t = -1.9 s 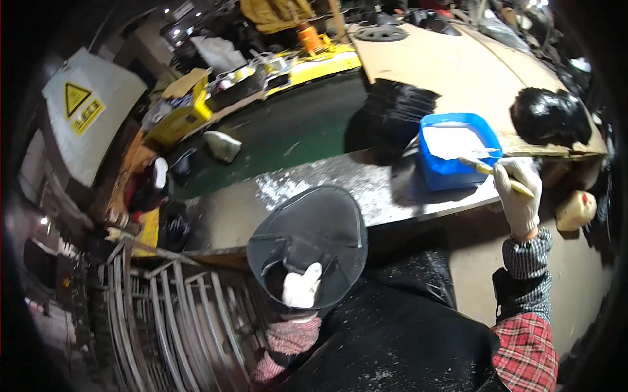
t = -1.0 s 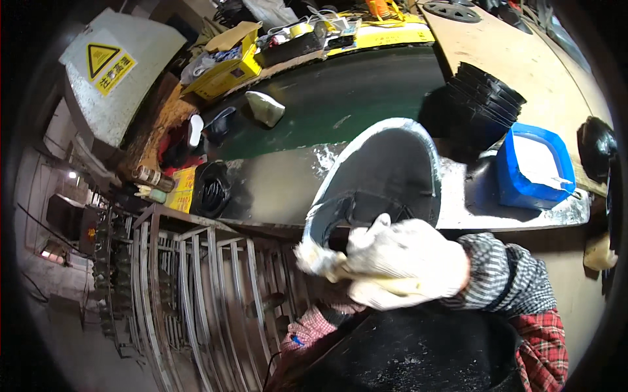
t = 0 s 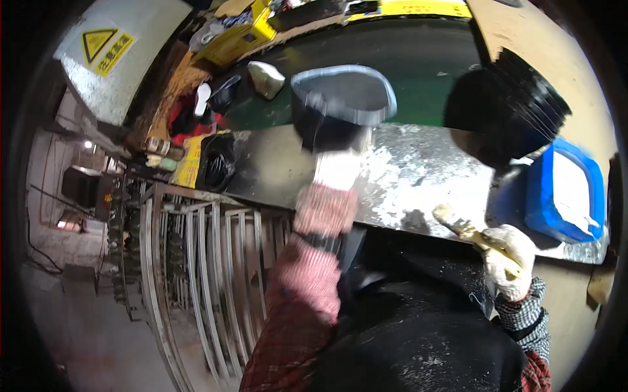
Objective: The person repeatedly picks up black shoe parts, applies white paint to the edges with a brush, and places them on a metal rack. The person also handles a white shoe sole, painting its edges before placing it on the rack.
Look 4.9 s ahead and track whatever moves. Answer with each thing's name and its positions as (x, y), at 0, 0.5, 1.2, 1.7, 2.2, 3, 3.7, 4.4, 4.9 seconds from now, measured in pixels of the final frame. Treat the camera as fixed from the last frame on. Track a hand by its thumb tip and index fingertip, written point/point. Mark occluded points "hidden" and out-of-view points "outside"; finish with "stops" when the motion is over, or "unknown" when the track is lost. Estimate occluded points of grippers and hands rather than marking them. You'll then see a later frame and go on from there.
wooden-handled paint brush: (476, 236) (446, 211) (402, 222) hidden (601, 238) (406, 191) (386, 287) (401, 271) (373, 248)
black shoe upper: (341, 106) (272, 77) stops
shoe last with white sole: (277, 268) (277, 268) (276, 274) (305, 245) (362, 230) (387, 228) (386, 219) (385, 226) (344, 175)
left hand: (364, 127)/(353, 107) (313, 266)/(324, 268) (277, 275)/(286, 269) (285, 295)/(329, 248) (323, 245)/(372, 261) (345, 242)/(388, 254) (341, 237)/(377, 242) (346, 245)/(381, 247) (304, 199)/(328, 195)
right hand: (486, 255)/(489, 237) (466, 241)/(473, 213) (404, 242)/(424, 221) unknown

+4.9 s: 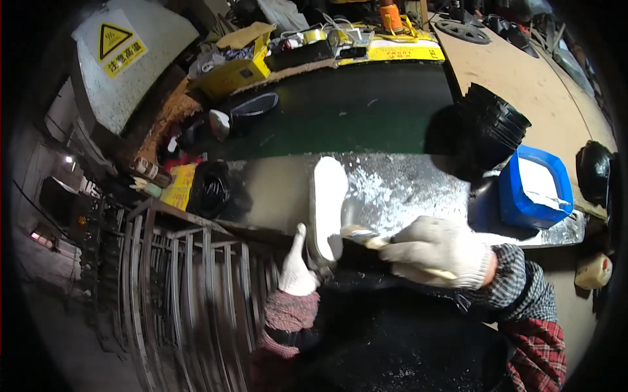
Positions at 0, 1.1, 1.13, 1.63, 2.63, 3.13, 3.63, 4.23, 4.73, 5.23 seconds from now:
wooden-handled paint brush: (385, 245) (573, 196) (570, 194) (529, 196) (350, 202) (404, 301) (473, 276) (493, 183) (427, 191) (444, 213)
shoe last with white sole: (328, 211) (260, 116) stops
black shoe upper: hidden (401, 149) (384, 150) (311, 268) (357, 226) (367, 187) (359, 193) (362, 224) (364, 244) (297, 129)
left hand: (300, 227)/(321, 224) (387, 142)/(396, 137) (363, 150)/(379, 143) (276, 277)/(285, 266) (350, 244)/(348, 237) (348, 211)/(343, 204) (354, 224)/(353, 201) (380, 245)/(385, 219) (368, 248)/(370, 229) (320, 146)/(315, 145)
right hand: (400, 271)/(389, 252) (568, 192)/(569, 189) (564, 191)/(565, 190) (543, 207)/(540, 197) (375, 225)/(367, 200) (428, 305)/(418, 283) (481, 277)/(473, 268) (503, 198)/(500, 177) (441, 224)/(437, 192) (454, 223)/(451, 215)

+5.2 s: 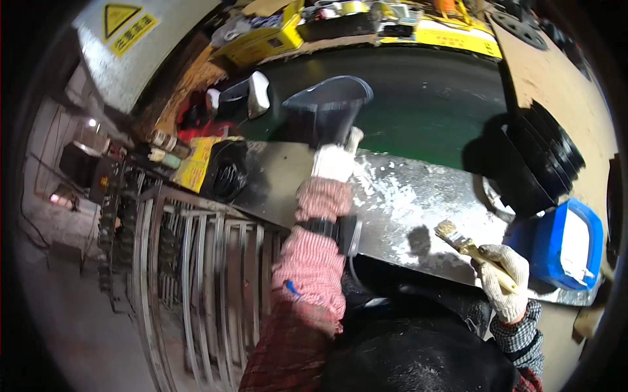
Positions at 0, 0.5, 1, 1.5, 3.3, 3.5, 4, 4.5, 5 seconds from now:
wooden-handled paint brush: (475, 253) (422, 276) (457, 270) (426, 261) (389, 238) (413, 226) (287, 264) (404, 287) (448, 290)
black shoe upper: (327, 110) (239, 112) stops
metal rack: (206, 284) (196, 318) (201, 327) (196, 360) (201, 305) stops
left hand: (351, 138)/(346, 134) (194, 346)/(189, 344) (222, 357)/(217, 359) (233, 359)/(232, 367) (290, 318)/(288, 320) (297, 324)/(293, 323) (298, 377)/(290, 381) (310, 356)/(306, 361) (285, 329)/(296, 319)
right hand: (481, 269)/(482, 257) (439, 286)/(436, 269) (470, 288)/(469, 264) (449, 274)/(447, 248) (404, 258)/(390, 239) (423, 256)/(410, 235) (312, 304)/(288, 288) (401, 321)/(402, 306) (444, 308)/(454, 284)

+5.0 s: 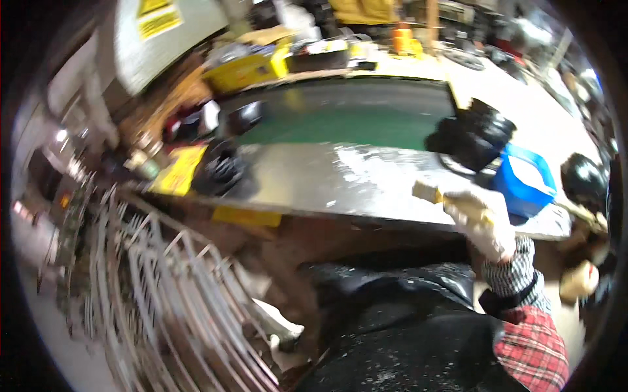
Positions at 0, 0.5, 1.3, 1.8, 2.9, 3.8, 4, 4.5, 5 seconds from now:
wooden-handled paint brush: (446, 199) (535, 172) (411, 179) (414, 230) (392, 209) (540, 175) (553, 193) (391, 148) (350, 195)
shoe last with white sole: (275, 321) (349, 209) (357, 241) (367, 233) (313, 205) (250, 105) stops
black shoe upper: hidden hidden hidden hidden hidden (401, 160) (337, 213) (354, 211) (364, 173)
left hand: (280, 338)/(288, 329) (349, 225)/(376, 219) (329, 260)/(377, 264) (330, 252)/(376, 247) (286, 213)/(326, 220) (356, 153)/(370, 146) (287, 232)/(302, 218) (352, 229)/(349, 211) (355, 207)/(355, 200)
right hand: (450, 213)/(449, 195) (535, 162)/(537, 169) (419, 178)/(412, 178) (411, 236)/(407, 231) (410, 227)/(402, 218) (538, 171)/(539, 171) (553, 190)/(553, 189) (409, 161)/(399, 149) (352, 221)/(335, 181)

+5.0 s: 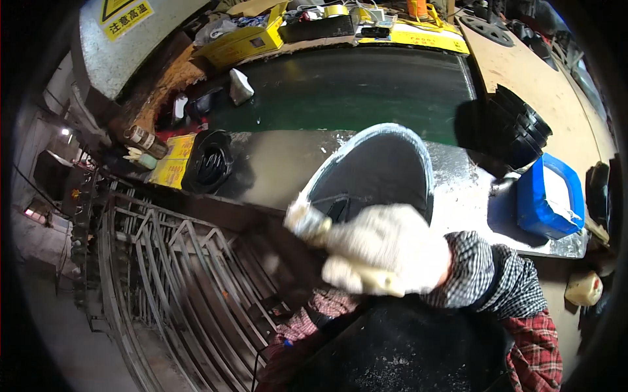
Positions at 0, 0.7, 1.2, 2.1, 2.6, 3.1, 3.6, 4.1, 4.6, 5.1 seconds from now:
wooden-handled paint brush: (334, 240) (497, 172) (466, 223) (330, 204) (369, 178) (304, 198) (578, 179) (583, 221) (441, 192) (407, 283)
black shoe upper: (365, 186) (362, 219) (306, 116) hidden hidden (255, 91) stops
shoe last with white sole: hidden hidden hidden outside outside (268, 387) (297, 223) (367, 231) (367, 236) (379, 230)
left hand: (355, 218)/(355, 209) (356, 226)/(354, 212) (296, 139)/(304, 133) (289, 336)/(299, 341) outside (276, 384)/(286, 377) (278, 292)/(315, 242) (332, 250)/(376, 260) (324, 256)/(374, 265) (338, 246)/(384, 250)
right hand: (332, 274)/(317, 219) (510, 186)/(503, 174) (476, 237)/(476, 221) (341, 232)/(321, 206) (376, 210)/(362, 188) (317, 238)/(297, 218) (590, 187)/(583, 179) (589, 218)/(586, 216) (438, 194)/(431, 192) (412, 287)/(410, 279)

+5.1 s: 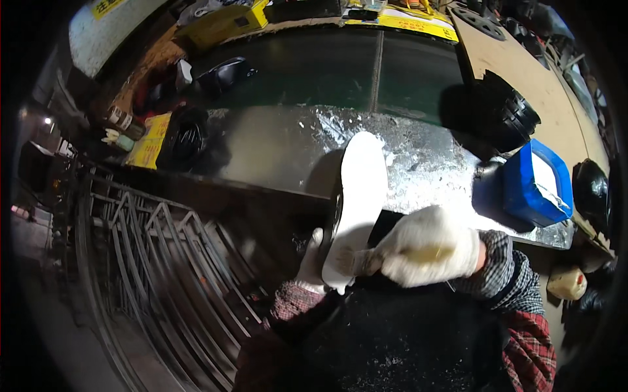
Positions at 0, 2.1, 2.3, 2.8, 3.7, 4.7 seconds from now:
wooden-handled paint brush: (388, 259) hidden (421, 53) (457, 110) (572, 216) (354, 156)
shoe last with white sole: (355, 208) (287, 39) stops
stack of black shoe uppers: (503, 115) (492, 119) (443, 100) (259, 147) hidden (277, 118)
black shoe upper: hidden hidden hidden hidden (322, 141) (362, 146)
left hand: (312, 225)/(361, 229) (461, 117)/(466, 128) (386, 77)/(387, 74) (237, 140)/(231, 128) (323, 171)/(325, 172) (359, 200)/(363, 188)
right hand: (393, 263)/(390, 255) (483, 98)/(479, 85) (413, 66)/(411, 48) (447, 155)/(447, 119) (573, 212)/(575, 209) (378, 183)/(356, 168)

